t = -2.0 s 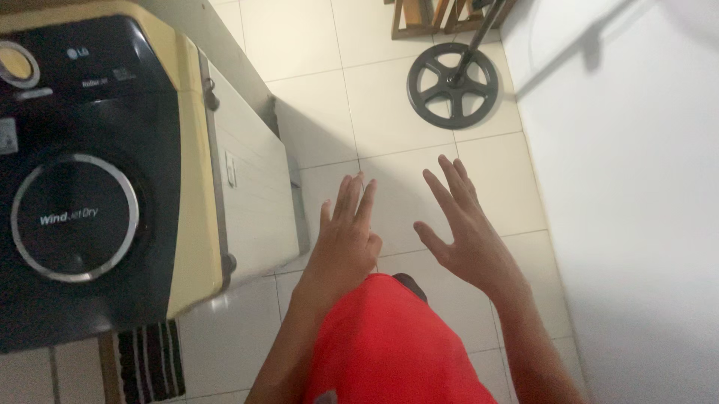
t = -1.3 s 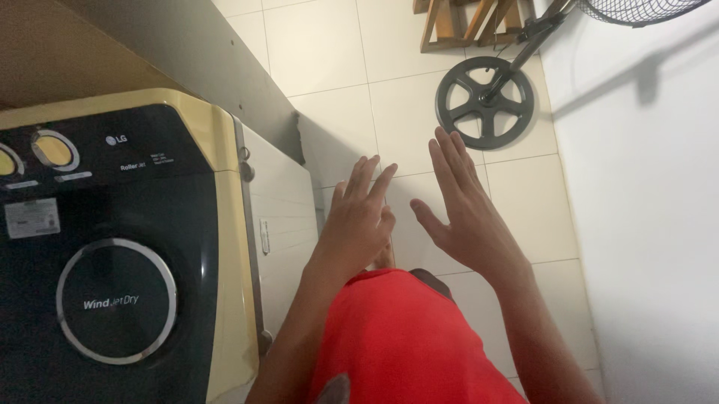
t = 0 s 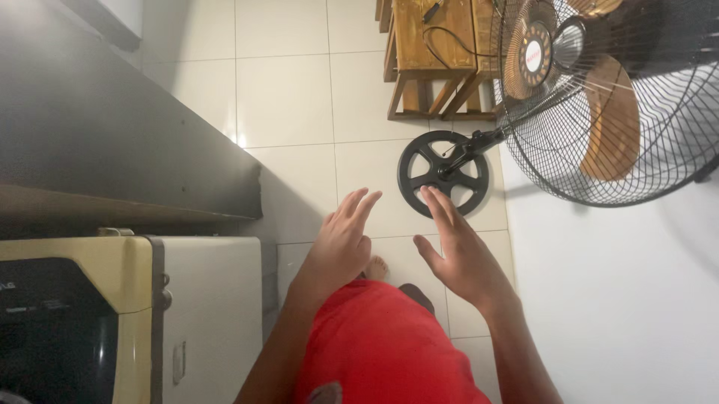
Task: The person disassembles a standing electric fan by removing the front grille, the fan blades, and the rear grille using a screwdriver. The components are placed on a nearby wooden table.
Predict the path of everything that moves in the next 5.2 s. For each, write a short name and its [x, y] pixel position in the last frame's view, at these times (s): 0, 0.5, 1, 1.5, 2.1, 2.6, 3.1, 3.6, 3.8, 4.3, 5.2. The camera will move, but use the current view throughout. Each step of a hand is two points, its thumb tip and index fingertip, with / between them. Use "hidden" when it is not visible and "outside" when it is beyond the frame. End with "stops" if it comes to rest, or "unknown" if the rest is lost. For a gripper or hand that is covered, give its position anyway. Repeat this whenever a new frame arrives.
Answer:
left hand: [357, 238]/[375, 193] [286, 102]/[298, 56] outside outside outside outside outside outside outside outside outside
right hand: [412, 238]/[425, 188] [351, 139]/[368, 95] outside [369, 5]/[377, 12] outside outside outside outside outside/[547, 12] [535, 12]/[550, 41] [521, 3]/[532, 23]

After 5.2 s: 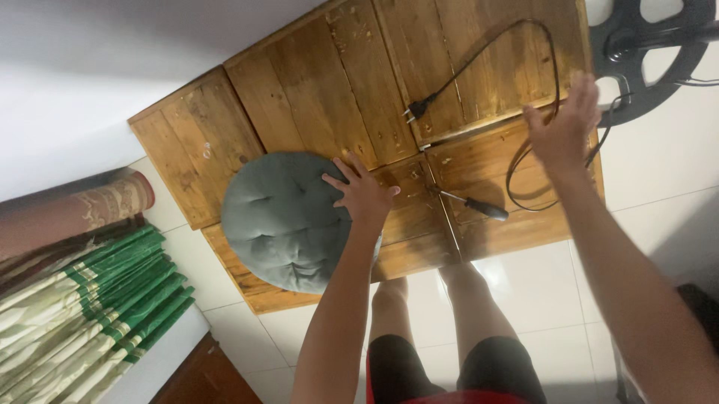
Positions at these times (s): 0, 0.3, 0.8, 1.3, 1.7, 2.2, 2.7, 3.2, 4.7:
black-handled screwdriver: [475, 204] [455, 191] [443, 191] [459, 295] outside outside hidden hidden hidden
left hand: [399, 188]/[349, 153] [375, 197]/[353, 167] [345, 286]/[324, 258] [329, 319]/[312, 284] [367, 358]/[364, 344] outside/[546, 390] outside unknown
right hand: [525, 107]/[578, 72] [458, 206]/[458, 182] [457, 212]/[454, 180] [460, 299]/[460, 276] outside outside unknown

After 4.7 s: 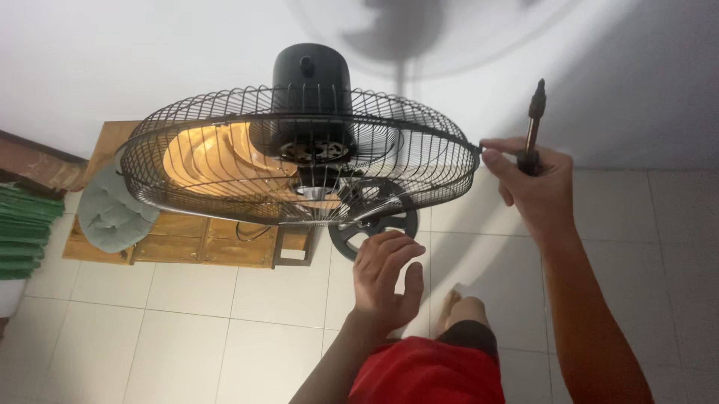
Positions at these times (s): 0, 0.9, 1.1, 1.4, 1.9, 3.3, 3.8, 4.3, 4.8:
black-handled screwdriver: [532, 132] [410, 155] [409, 160] [411, 145] [472, 163] [214, 275] [219, 273] [128, 289] [128, 289]
black wire front fan grille: [306, 180] [268, 211] [271, 210] [273, 206] [270, 213] hidden hidden [390, 277] [390, 277]
left hand: [416, 263]/[418, 252] [415, 189]/[362, 187] [421, 193]/[369, 189] [420, 189]/[367, 182] [414, 211]/[371, 219] [135, 343]/[139, 336] [164, 319]/[171, 317] [151, 317]/[158, 314] [49, 354]/[59, 351]
right hand: [488, 156]/[485, 149] [414, 184]/[419, 186] [413, 184]/[426, 190] [413, 175]/[434, 184] [450, 189]/[478, 203] [236, 284]/[243, 286] [237, 286]/[245, 287] [171, 318]/[179, 312] outside

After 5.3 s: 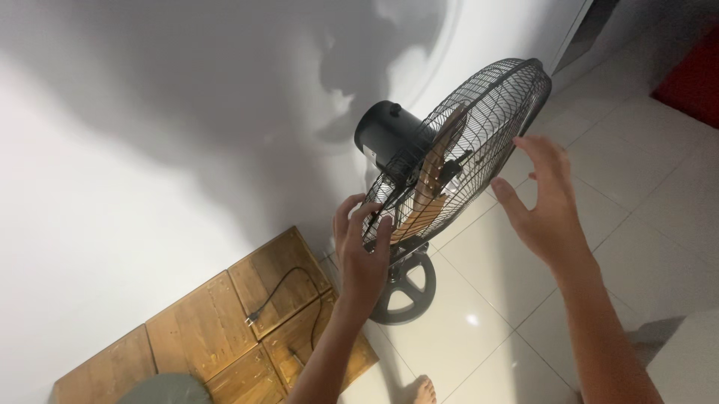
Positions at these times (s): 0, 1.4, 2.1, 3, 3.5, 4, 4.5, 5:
black wire front fan grille: [470, 168] [478, 153] [480, 160] [473, 175] [460, 189] [453, 199] [453, 196] [450, 201]
left hand: [390, 219]/[378, 208] [416, 207]/[412, 192] [416, 214]/[412, 199] [415, 219]/[413, 210] [381, 263]/[390, 259] [384, 267]/[392, 264] [389, 273]/[396, 272] [388, 275]/[394, 272]
right hand: [496, 183]/[515, 141] [436, 221]/[484, 173] [427, 227]/[468, 180] [436, 219]/[466, 182] [436, 214]/[472, 178] [443, 218]/[471, 184] stops

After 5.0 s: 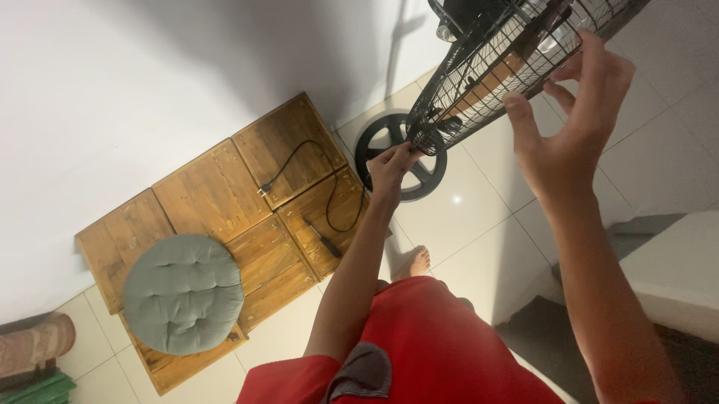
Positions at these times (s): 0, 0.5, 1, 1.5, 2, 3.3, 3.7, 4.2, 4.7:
black wire front fan grille: [526, 65] outside outside outside outside [468, 82] [474, 83] [475, 84] [444, 123]
left hand: [405, 145]/[413, 143] [411, 158]/[420, 153] [426, 132]/[434, 129] [486, 102]/[493, 107] [538, 53]/[541, 55] [473, 87]/[480, 78] stops
right hand: [505, 95]/[577, 44] [503, 85]/[556, 18] [551, 72]/[584, 25] outside outside [526, 8]/[508, 25] outside/[512, 22] [532, 0]/[521, 23] outside/[522, 30]

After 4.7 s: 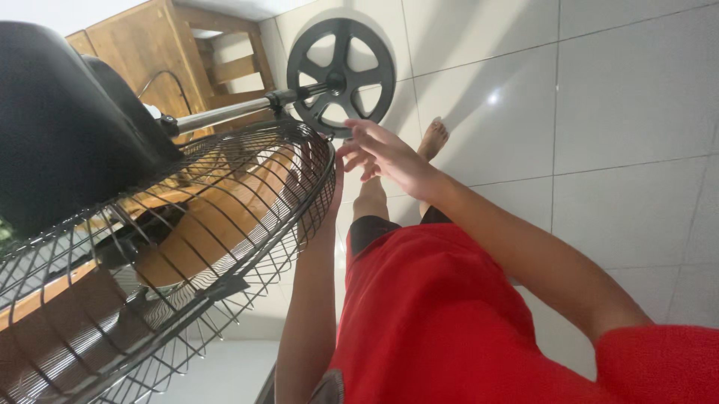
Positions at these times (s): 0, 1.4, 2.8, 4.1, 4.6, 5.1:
black wire front fan grille: [208, 281] [156, 316] outside outside outside outside
left hand: [298, 160]/[316, 147] [280, 171]/[271, 158] [267, 136]/[272, 131] [238, 153]/[245, 147] [256, 148]/[261, 142] [226, 173]/[220, 171]
right hand: [359, 129]/[344, 126] [431, 243]/[413, 179] unknown

